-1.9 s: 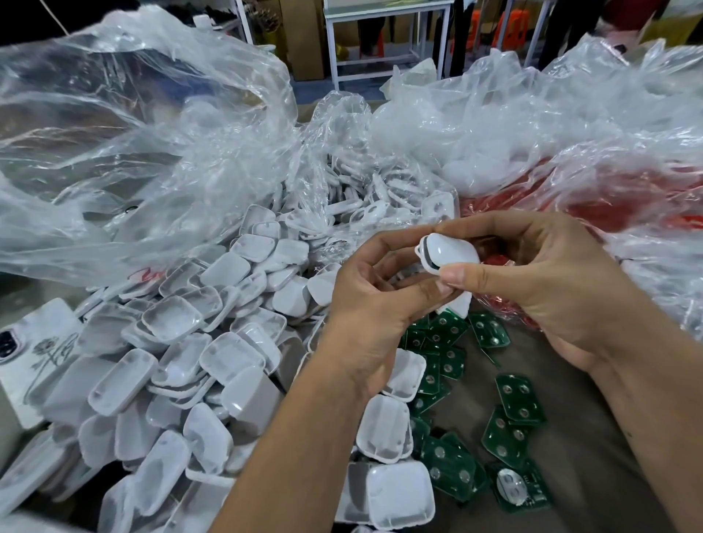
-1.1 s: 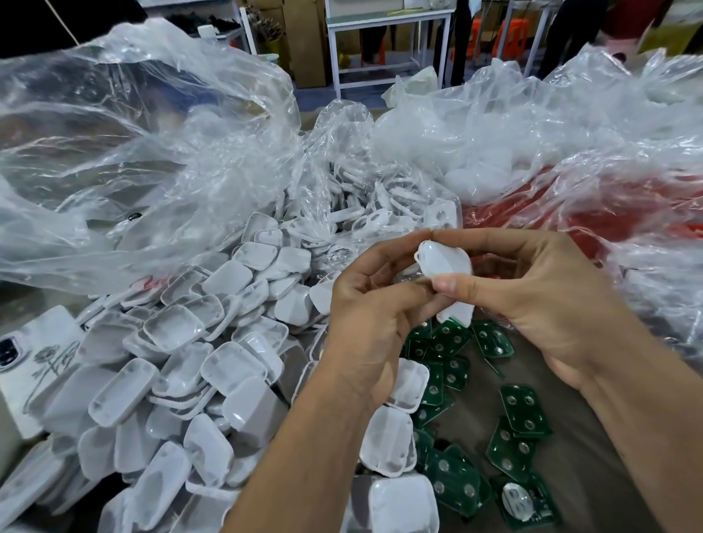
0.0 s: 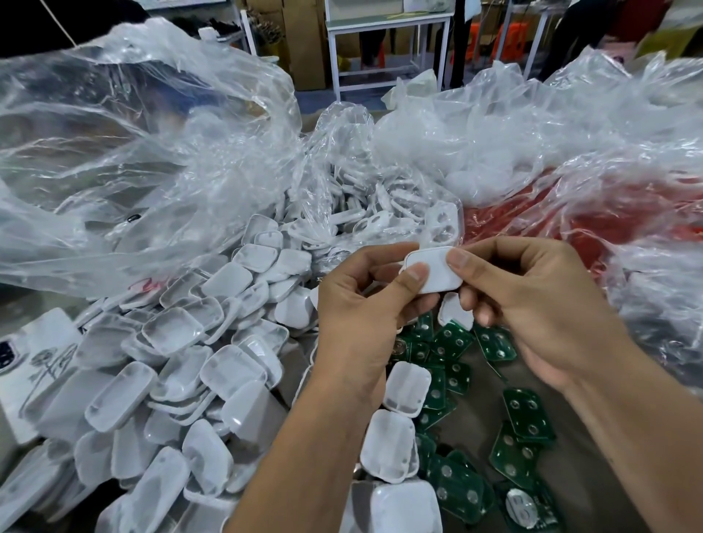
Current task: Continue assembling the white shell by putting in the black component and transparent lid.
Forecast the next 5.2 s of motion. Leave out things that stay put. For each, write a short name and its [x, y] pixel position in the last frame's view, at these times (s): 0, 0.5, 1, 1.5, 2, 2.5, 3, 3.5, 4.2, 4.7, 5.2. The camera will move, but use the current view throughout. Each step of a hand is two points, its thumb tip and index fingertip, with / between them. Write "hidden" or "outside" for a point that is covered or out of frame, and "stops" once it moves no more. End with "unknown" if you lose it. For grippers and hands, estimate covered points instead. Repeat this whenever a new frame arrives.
white casing with red-rimmed black button: [434, 269] [430, 274] [427, 270] [429, 279] [428, 264] [424, 260] [425, 250] [425, 262] [440, 264] [437, 276] [446, 266]
left hand: [422, 269]/[421, 253] [421, 272]/[415, 266] [416, 264]/[412, 261] [422, 274]/[414, 271] [427, 268]/[418, 260] [427, 272]/[414, 259] [419, 264]/[414, 254] [415, 267]/[410, 266] [414, 254]/[421, 258] [410, 261]/[426, 269] [411, 241]/[437, 295]
right hand: [453, 259]/[447, 270] [443, 258]/[448, 263] [441, 261]/[441, 264] [439, 275]/[435, 265] [440, 273]/[436, 245] [443, 256]/[448, 248] [435, 256]/[447, 242] [435, 266]/[443, 250] [456, 243]/[434, 262] [451, 248]/[423, 296] [467, 240]/[443, 294]

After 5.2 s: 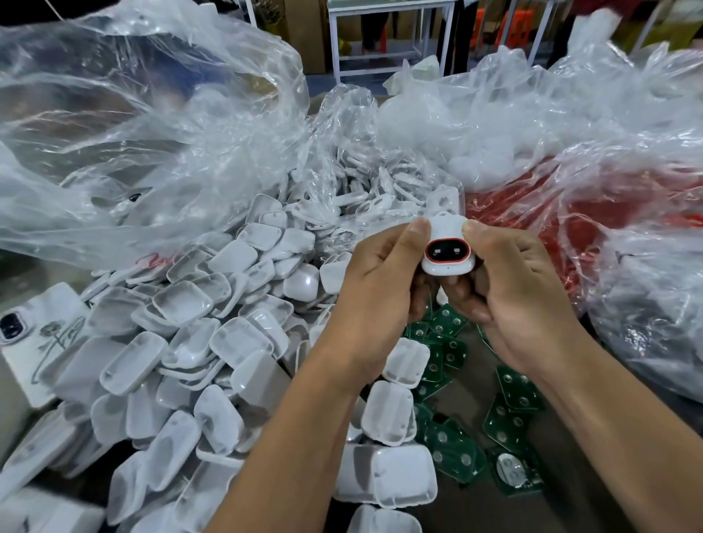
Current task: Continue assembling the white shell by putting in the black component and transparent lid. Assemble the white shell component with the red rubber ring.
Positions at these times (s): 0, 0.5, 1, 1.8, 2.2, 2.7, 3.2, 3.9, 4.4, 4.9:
white casing with red-rimmed black button: [447, 245] [448, 247] [303, 117] hidden hidden hidden hidden hidden hidden hidden
left hand: [414, 221]/[437, 273] [414, 226]/[445, 265] [284, 194]/[291, 240] [359, 218]/[380, 262] [670, 204]/[666, 251] [580, 207]/[583, 209] [408, 248]/[426, 243] [378, 231]/[379, 203] [356, 211]/[363, 213] [411, 218]/[420, 212]
right hand: [468, 219]/[444, 271] [472, 225]/[442, 277] [305, 62]/[293, 150] [384, 161]/[372, 178] [701, 216]/outside [662, 181]/[634, 178] [461, 292]/[443, 265] [417, 141]/[393, 141] [366, 173]/[375, 175] [443, 234]/[434, 209]

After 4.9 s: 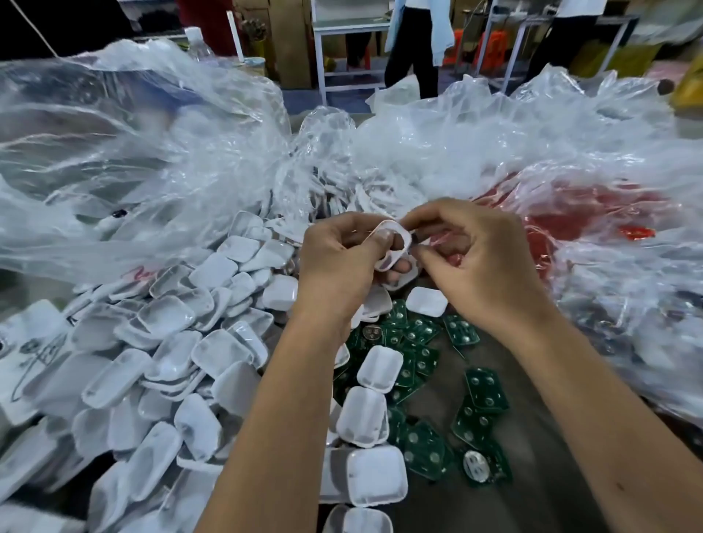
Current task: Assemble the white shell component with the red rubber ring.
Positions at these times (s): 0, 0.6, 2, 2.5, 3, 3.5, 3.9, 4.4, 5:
white shell with two holes: [391, 243] [381, 239] [651, 291] [572, 259] [509, 248] [360, 262] [361, 263] [380, 279] [341, 264]
red rubber ring: hidden hidden hidden hidden hidden hidden [396, 286] [413, 259] [387, 261]
black oval button piece: hidden hidden hidden hidden hidden hidden [439, 292] [444, 286] [450, 278]
left hand: [384, 234]/[391, 228] [382, 257]/[392, 224] [634, 310]/[676, 281] [569, 270]/[589, 255] [509, 255]/[524, 237] [353, 270]/[370, 250] [359, 271]/[368, 243] [362, 275]/[387, 272] [377, 265]/[377, 263]
right hand: [413, 248]/[404, 226] [417, 340]/[403, 314] outside/[699, 320] [557, 231]/[560, 228] [555, 186]/[576, 193] [378, 316]/[403, 312] [378, 302]/[391, 276] [394, 269]/[401, 249] [382, 276]/[403, 268]

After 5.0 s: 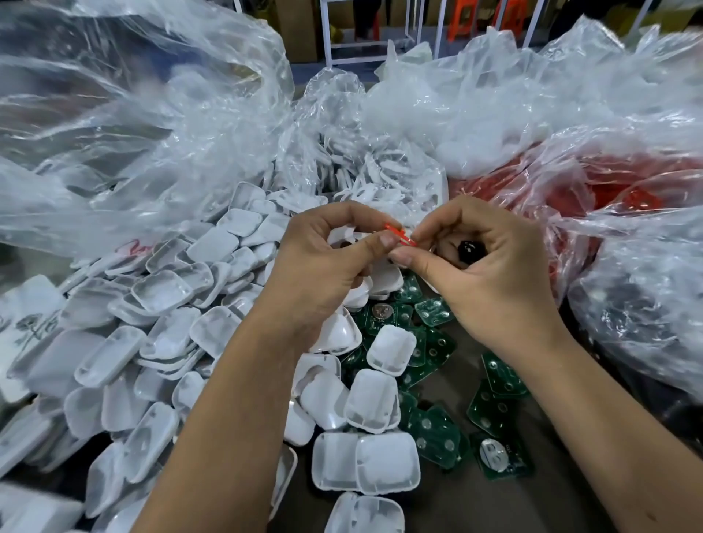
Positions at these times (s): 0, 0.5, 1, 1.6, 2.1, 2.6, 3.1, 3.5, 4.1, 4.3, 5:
white shell with two holes: [349, 237] [347, 234] [373, 258] [368, 245] [360, 236] [361, 234] [376, 250] [393, 272] [390, 245] [387, 264] [392, 261]
red rubber ring: [400, 234] [403, 216] [414, 234] [416, 235] [415, 242] [412, 238] [421, 231] [395, 270] [429, 235] [406, 247] [398, 250]
black oval button piece: [471, 252] [476, 244] hidden hidden hidden hidden [483, 239] [456, 261] [478, 245] [469, 251] [467, 253]
left hand: [389, 239]/[388, 236] [391, 230]/[395, 230] [388, 211]/[404, 245] [391, 249]/[388, 233] [397, 243]/[398, 230] [397, 245]/[389, 224] [369, 272]/[380, 244] [383, 253]/[397, 265] [387, 223]/[389, 238] [389, 231]/[390, 248] [380, 228]/[397, 259]
right hand: [394, 249]/[418, 241] [408, 233]/[421, 235] [421, 238]/[406, 233] [423, 231]/[413, 227] [420, 238]/[415, 231] [422, 232]/[418, 226] [422, 228]/[421, 224] [396, 260]/[394, 253] [429, 228]/[425, 230] [412, 237]/[412, 237] [411, 240]/[412, 238]

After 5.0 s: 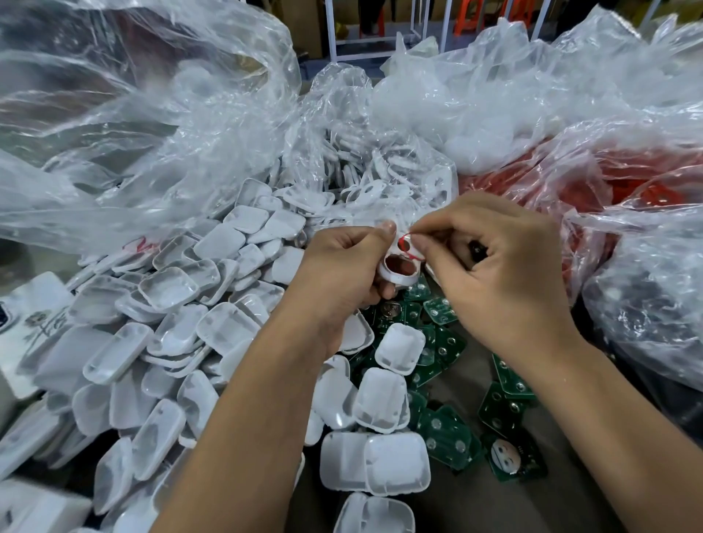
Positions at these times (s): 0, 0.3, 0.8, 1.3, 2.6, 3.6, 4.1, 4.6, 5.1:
white shell with two holes: [401, 258] [405, 244] [397, 253] [400, 246] [425, 196] [373, 206] [373, 208] [386, 233] [400, 241]
red rubber ring: [408, 247] [445, 212] [398, 258] [400, 252] [428, 215] [415, 226] [412, 236] [404, 247] [400, 256]
black oval button piece: [478, 251] [512, 235] [493, 244] [476, 253] [520, 254] [497, 247] [493, 247] [482, 248] [473, 251]
left hand: [388, 225]/[405, 256] [389, 218]/[408, 241] [391, 218]/[408, 254] [387, 216]/[405, 252] [399, 203]/[424, 206] [372, 199]/[396, 207] [374, 201]/[388, 214] [363, 218]/[386, 238] [379, 224]/[402, 253]
right hand: [421, 237]/[421, 235] [461, 204]/[460, 205] [413, 247]/[411, 247] [412, 244]/[414, 239] [460, 204]/[469, 221] [435, 221]/[447, 215] [429, 227]/[447, 218] [415, 237]/[435, 221] [412, 247]/[431, 230]

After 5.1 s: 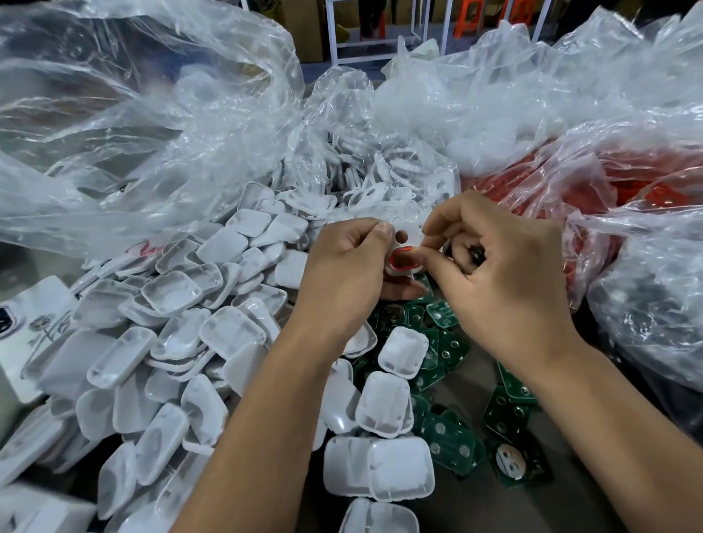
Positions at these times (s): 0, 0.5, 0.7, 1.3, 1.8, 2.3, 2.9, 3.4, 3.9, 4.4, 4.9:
white shell with two holes: [403, 244] [406, 246] [406, 241] [413, 232] [420, 228] [414, 231] [419, 234] [417, 235] [405, 228] [410, 235] [405, 233]
red rubber ring: [403, 259] [406, 262] [411, 256] [408, 249] [422, 241] [420, 239] [426, 246] [425, 246] [416, 236] [415, 244] [427, 235]
black oval button piece: [477, 254] [472, 253] [475, 253] [485, 250] hidden hidden [488, 250] [489, 249] [483, 254] [491, 249] [494, 247]
left hand: [382, 227]/[405, 256] [393, 233]/[415, 255] [411, 260]/[428, 252] [405, 257]/[429, 244] [409, 241]/[417, 228] [398, 233]/[404, 233] [405, 234]/[411, 242] [404, 239]/[403, 242] [393, 230]/[391, 236] stops
right hand: [415, 250]/[435, 233] [419, 259]/[421, 250] [421, 256]/[421, 247] [422, 243]/[425, 247] [435, 228]/[419, 252] [437, 231]/[432, 240] [428, 240]/[438, 243] [429, 240]/[441, 244] [415, 255]/[414, 240] [418, 261]/[421, 253] [421, 247]/[420, 217]

